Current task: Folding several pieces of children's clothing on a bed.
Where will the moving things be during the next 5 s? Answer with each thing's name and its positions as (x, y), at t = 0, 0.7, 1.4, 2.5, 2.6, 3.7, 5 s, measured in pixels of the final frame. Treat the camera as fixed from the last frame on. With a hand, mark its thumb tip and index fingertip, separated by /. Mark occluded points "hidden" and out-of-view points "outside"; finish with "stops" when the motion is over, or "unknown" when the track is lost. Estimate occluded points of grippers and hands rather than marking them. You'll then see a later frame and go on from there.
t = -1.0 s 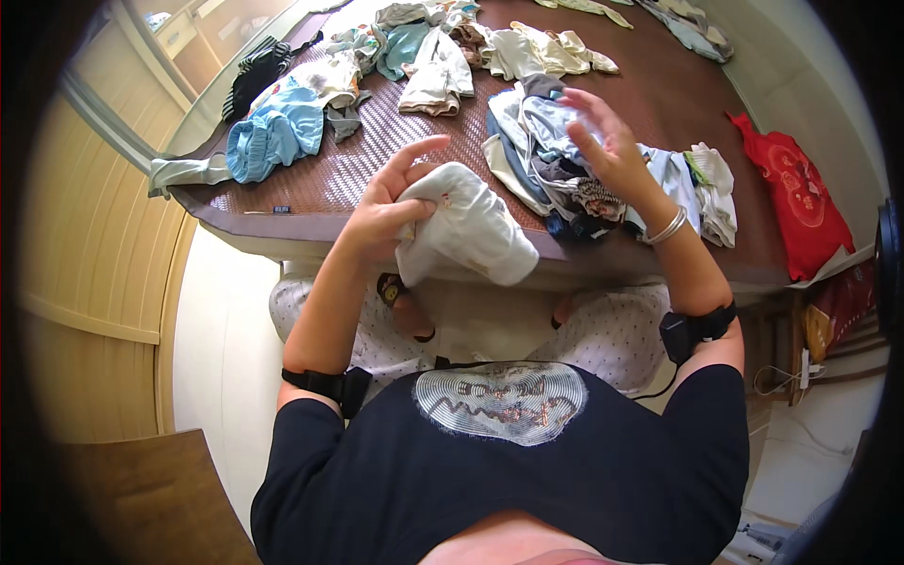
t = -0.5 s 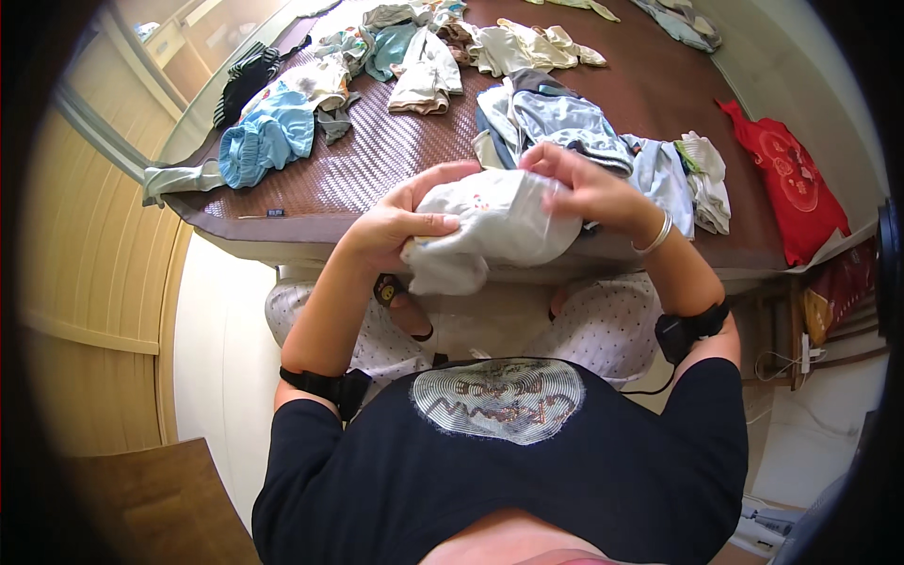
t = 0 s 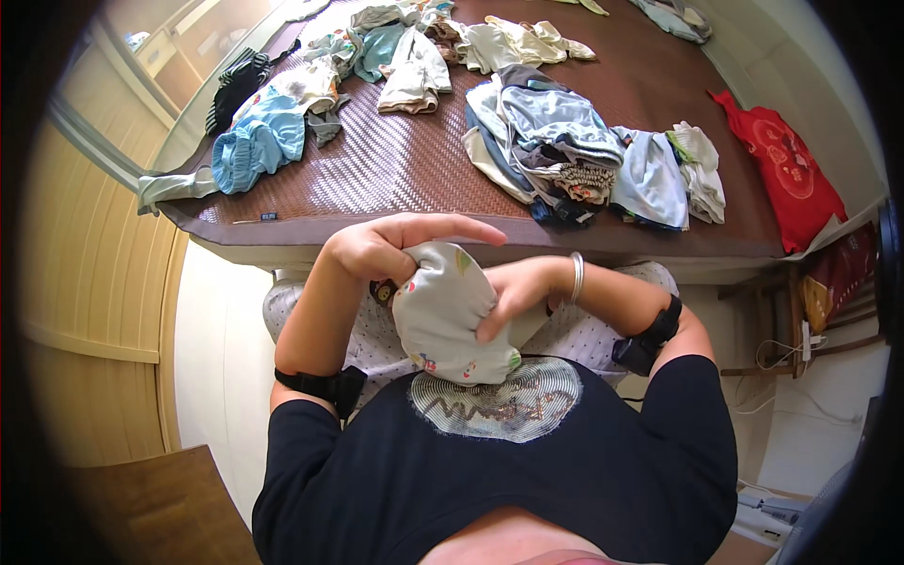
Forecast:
white patterned baby pants: (449, 314) (566, 100) (566, 121) stops
white T-shirt with brown collar: (414, 73) (414, 73) (417, 69) (397, 196) (381, 189) (368, 175) (371, 170)
left hand: (395, 282)/(490, 233) (400, 255)/(415, 232) (418, 117)/(401, 93) (385, 101)/(383, 80) (363, 107)/(363, 79) (298, 245)/(297, 229) (351, 220)/(344, 203)
right hand: (482, 336)/(440, 312) outside (584, 178)/(566, 140) (421, 188)/(465, 132) (418, 203)/(451, 151) (466, 210)/(463, 180) (443, 147)/(450, 146)

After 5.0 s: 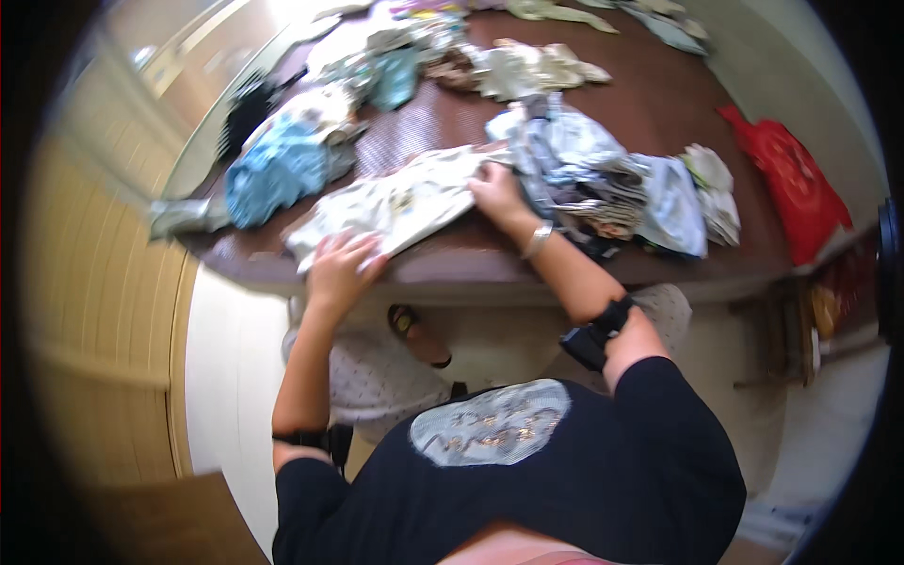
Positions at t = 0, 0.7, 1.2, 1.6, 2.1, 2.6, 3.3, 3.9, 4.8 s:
white T-shirt with brown collar: (395, 205) (367, 215) (492, 371) (746, 243) (713, 190) stops
light blue shorts: (275, 169) (275, 169) (275, 169) (275, 169) (275, 169) (275, 169) (281, 173) (372, 205) (397, 219)
left hand: (376, 256)/(368, 239) (336, 283)/(319, 255) (398, 295)/(393, 293) (431, 284)/(435, 285) (400, 236)/(403, 239) (409, 225)/(411, 229) (275, 191)/(259, 185) (407, 239)/(398, 214) (384, 222)/(390, 213)
right hand: (468, 180)/(473, 178) (346, 286)/(347, 237) (477, 346)/(469, 339) (761, 223)/(749, 213) (710, 218)/(699, 193) (809, 251)/(780, 172) (780, 358)/(799, 384) (790, 398)/(776, 428) (601, 339)/(528, 233)

